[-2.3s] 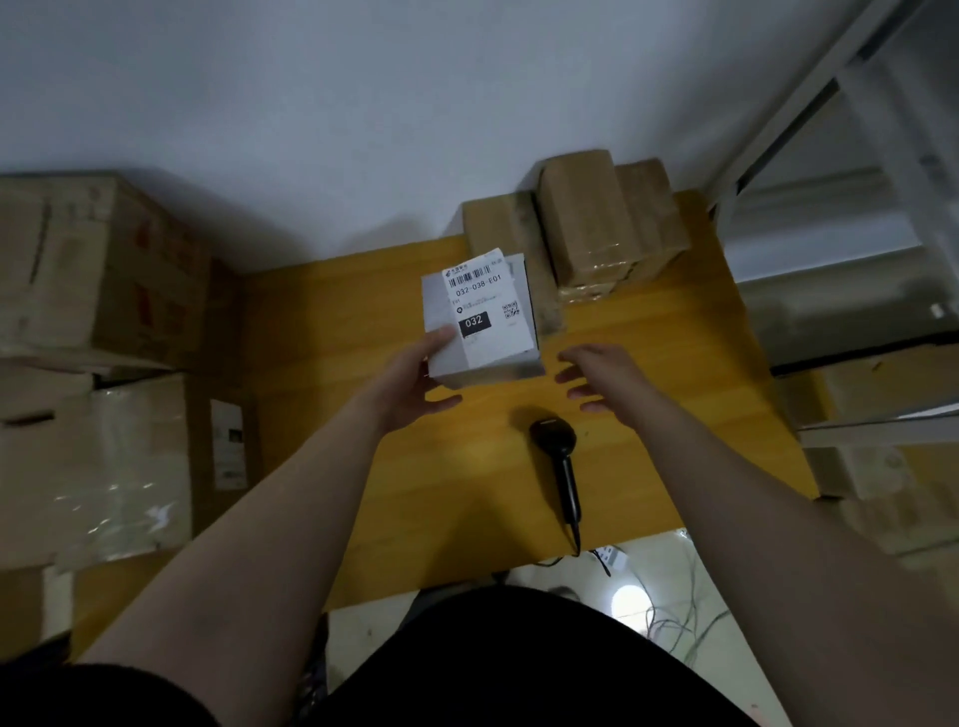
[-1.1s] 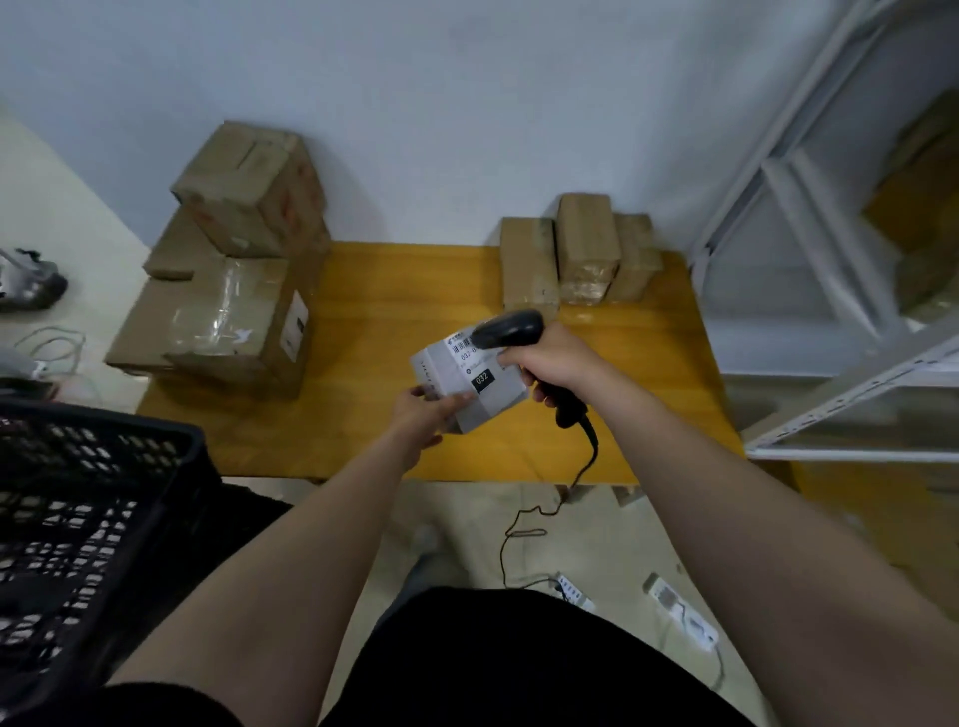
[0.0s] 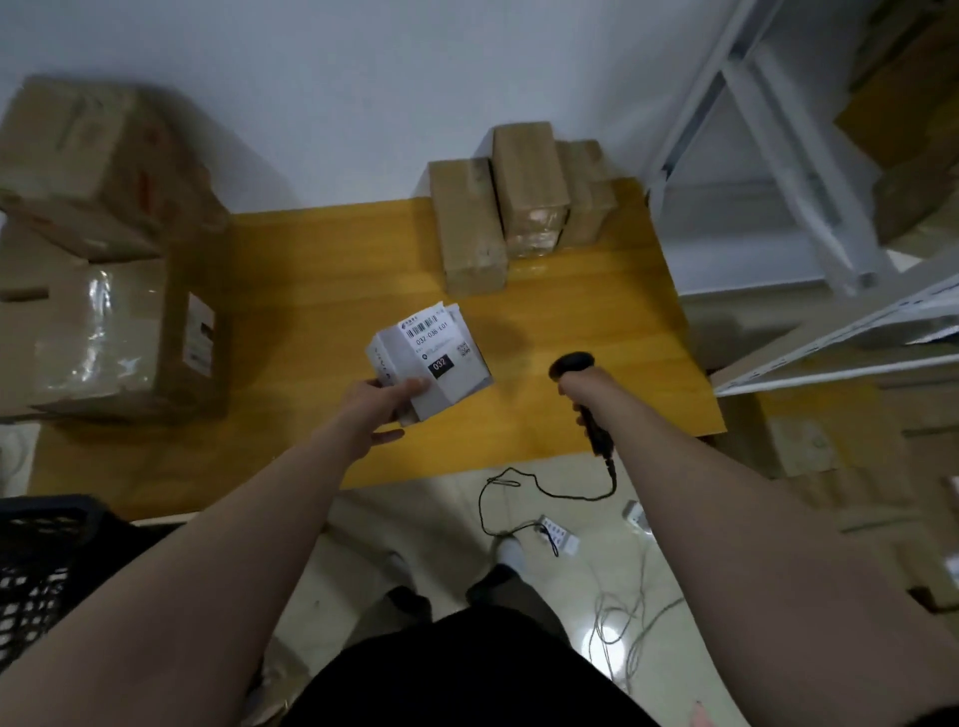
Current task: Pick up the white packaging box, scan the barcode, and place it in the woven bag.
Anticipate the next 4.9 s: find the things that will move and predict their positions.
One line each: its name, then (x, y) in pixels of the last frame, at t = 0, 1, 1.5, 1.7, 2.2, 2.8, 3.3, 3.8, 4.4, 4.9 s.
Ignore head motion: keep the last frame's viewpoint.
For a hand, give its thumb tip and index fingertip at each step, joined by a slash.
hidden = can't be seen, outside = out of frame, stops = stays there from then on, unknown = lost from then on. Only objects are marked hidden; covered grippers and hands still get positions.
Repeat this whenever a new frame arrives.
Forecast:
white packaging box: (430, 361) (432, 416) outside outside outside outside outside outside outside outside
black barcode scanner: (584, 397) (573, 377) stops
left hand: (427, 384)/(408, 388) (429, 437)/(411, 439) outside outside outside outside outside outside outside outside
right hand: (566, 391)/(569, 396) (538, 400)/(542, 401) (391, 692)/(401, 681) outside outside outside outside outside outside outside

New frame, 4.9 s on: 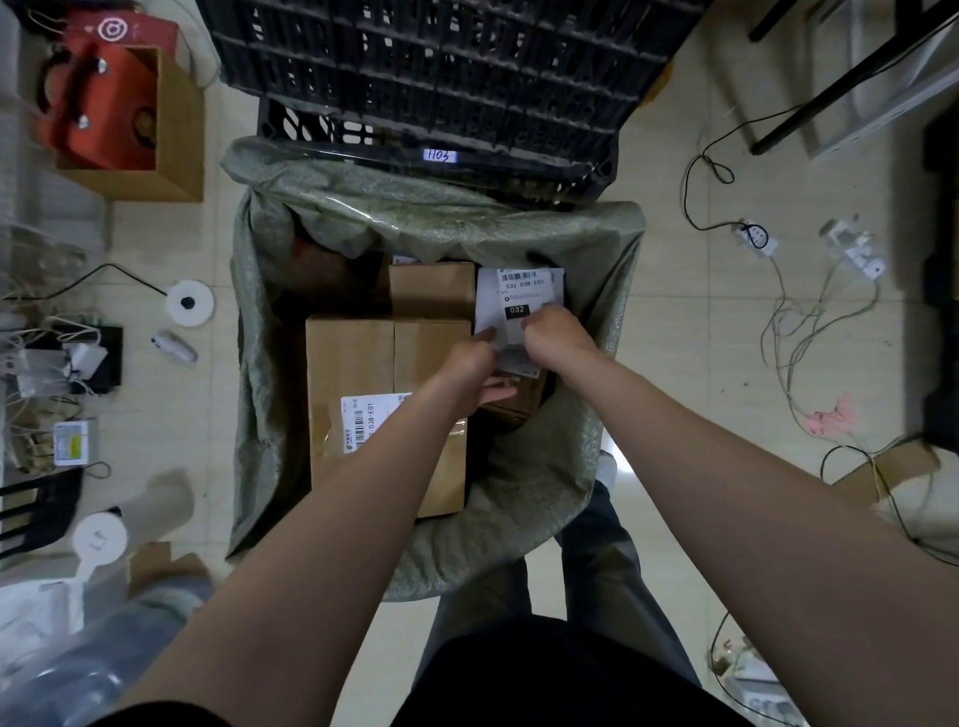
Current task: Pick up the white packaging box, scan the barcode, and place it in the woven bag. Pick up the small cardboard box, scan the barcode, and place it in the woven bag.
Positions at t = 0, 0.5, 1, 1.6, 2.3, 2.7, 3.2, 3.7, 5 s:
white packaging box: (518, 312) (514, 310) (551, 332) hidden hidden hidden hidden hidden hidden
left hand: (495, 340)/(500, 335) (501, 331)/(509, 331) (543, 284)/(540, 289) outside outside outside outside outside outside
right hand: (532, 328)/(525, 338) (520, 323)/(515, 326) (640, 267)/(610, 265) outside outside outside outside outside outside

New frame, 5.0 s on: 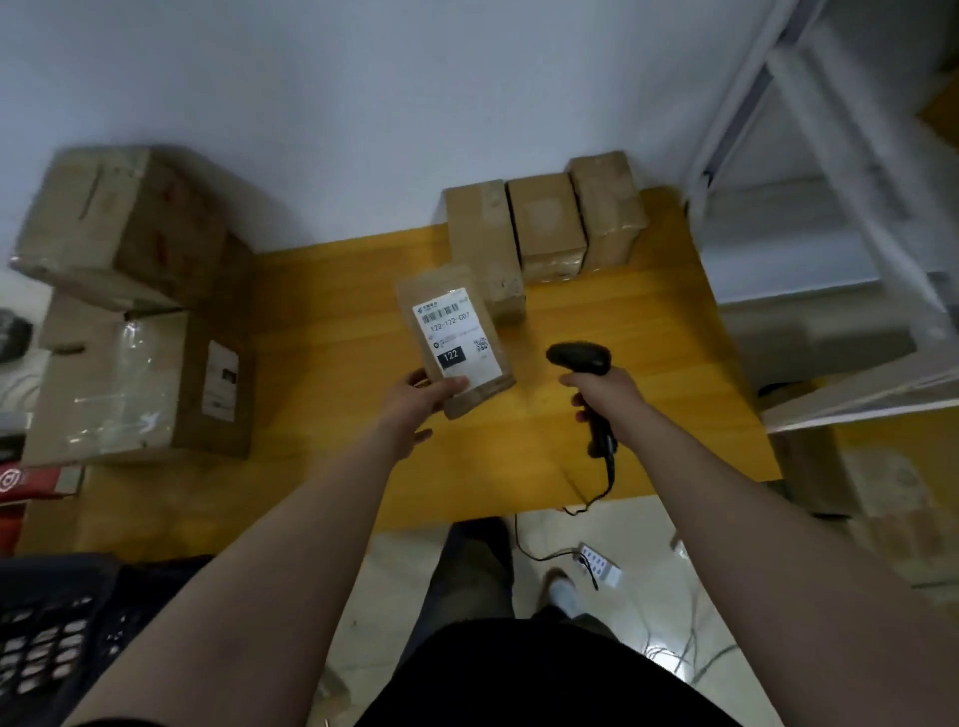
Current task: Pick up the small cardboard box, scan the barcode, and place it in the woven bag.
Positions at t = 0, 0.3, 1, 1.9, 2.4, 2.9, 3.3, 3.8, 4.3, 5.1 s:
black barcode scanner: (592, 390) (533, 365) (358, 336) (633, 443) (622, 409) stops
small cardboard box: (454, 339) (417, 342) (302, 303) (465, 377) (516, 388) (481, 439) (332, 692) outside outside outside
left hand: (466, 379)/(442, 372) (440, 404)/(400, 381) (311, 381)/(279, 344) (467, 428)/(440, 406) (523, 431)/(497, 420) (487, 496)/(476, 484) outside/(318, 725) outside outside outside
right hand: (560, 381)/(567, 381) (482, 365)/(495, 380) (291, 335)/(315, 358) (608, 443)/(616, 442) (615, 411)/(618, 407) (555, 433)/(550, 445) outside/(383, 715) outside outside outside

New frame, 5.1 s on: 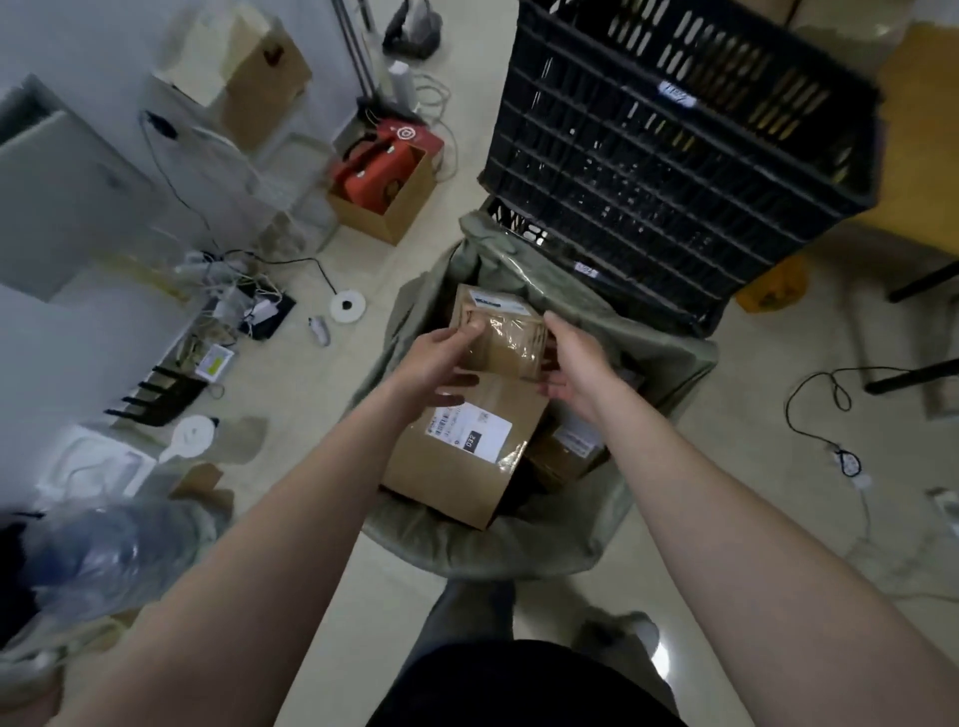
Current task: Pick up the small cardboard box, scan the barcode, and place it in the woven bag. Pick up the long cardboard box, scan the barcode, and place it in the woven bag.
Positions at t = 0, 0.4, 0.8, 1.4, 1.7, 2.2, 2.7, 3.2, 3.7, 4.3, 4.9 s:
small cardboard box: (499, 333) (484, 318) (470, 311) (476, 315) (481, 315) (481, 315) (481, 315) hidden hidden hidden hidden
left hand: (482, 321)/(475, 335) (456, 317)/(452, 311) (450, 326)/(459, 319) (421, 313)/(429, 319) (436, 312)/(440, 322) (650, 312)/(637, 319) outside outside outside outside outside
right hand: (542, 314)/(531, 327) (502, 332)/(505, 326) (494, 340)/(488, 345) (480, 305)/(492, 324) (481, 332)/(479, 340) (709, 353)/(688, 333) outside outside outside outside outside

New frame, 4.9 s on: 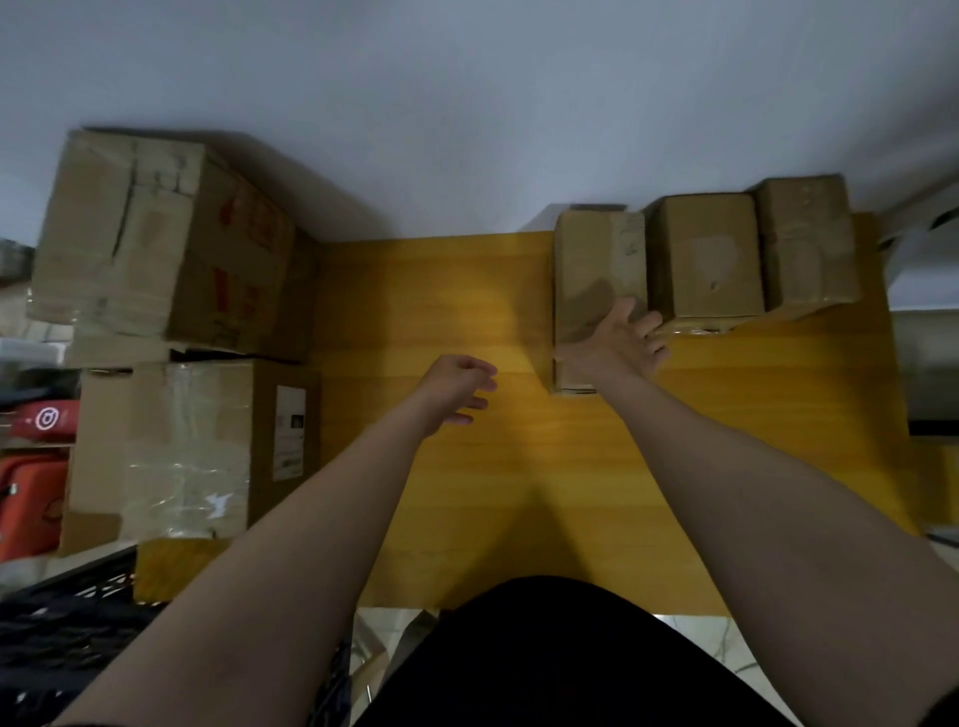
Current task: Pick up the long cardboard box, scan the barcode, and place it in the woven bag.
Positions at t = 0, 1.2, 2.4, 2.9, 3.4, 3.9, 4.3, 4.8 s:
black barcode scanner: (763, 504) (763, 504) (755, 527) (697, 530) (582, 680) outside (650, 689) (739, 551)
long cardboard box: (599, 292) (397, 458) (617, 437) (550, 468) (429, 516) (376, 524) (462, 473) (574, 441)
left hand: (490, 374)/(497, 374) (317, 710)/(326, 541) (632, 491)/(588, 484) (570, 533)/(540, 517) (442, 636)/(415, 607) (390, 669)/(361, 653) (471, 592)/(442, 559) (591, 503)/(568, 495)
right hand: (550, 352)/(621, 316) outside/(460, 568) (755, 541)/(771, 520) (678, 550)/(679, 542) (533, 687)/(550, 693) outside (600, 670)/(619, 692) (716, 543)/(718, 544)

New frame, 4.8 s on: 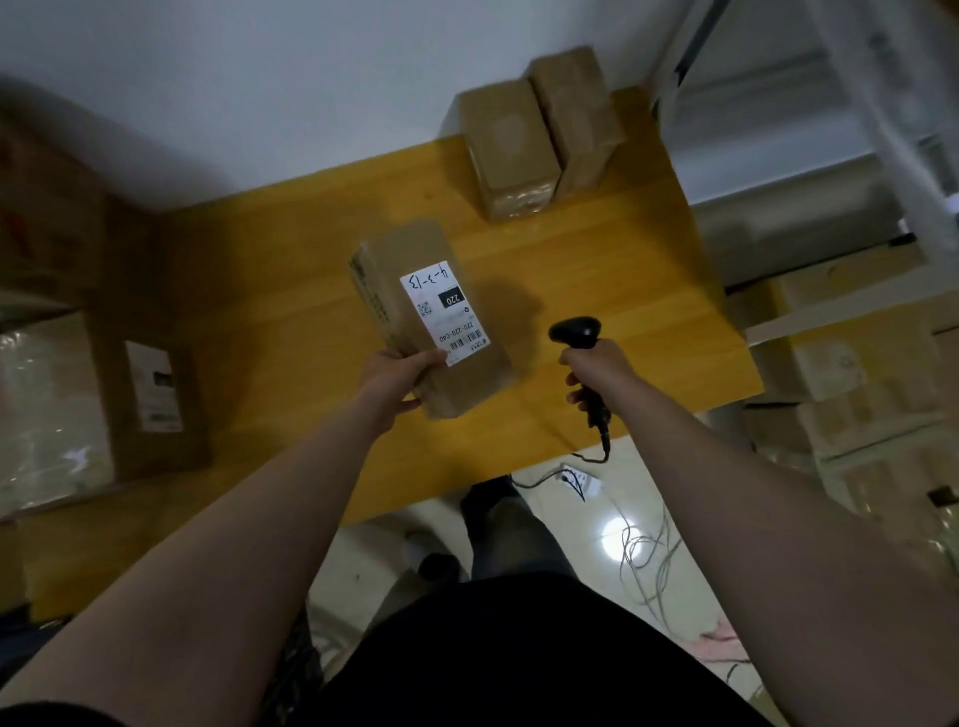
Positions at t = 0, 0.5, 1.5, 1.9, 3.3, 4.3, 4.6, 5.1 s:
black barcode scanner: (586, 364) (590, 345) (596, 406) (596, 406) hidden hidden hidden hidden
long cardboard box: (432, 318) (445, 329) outside outside outside outside outside outside
left hand: (447, 353)/(431, 358) (452, 362)/(429, 371) outside outside outside outside outside outside
right hand: (565, 364)/(568, 364) (577, 349)/(594, 340) outside outside outside outside outside outside

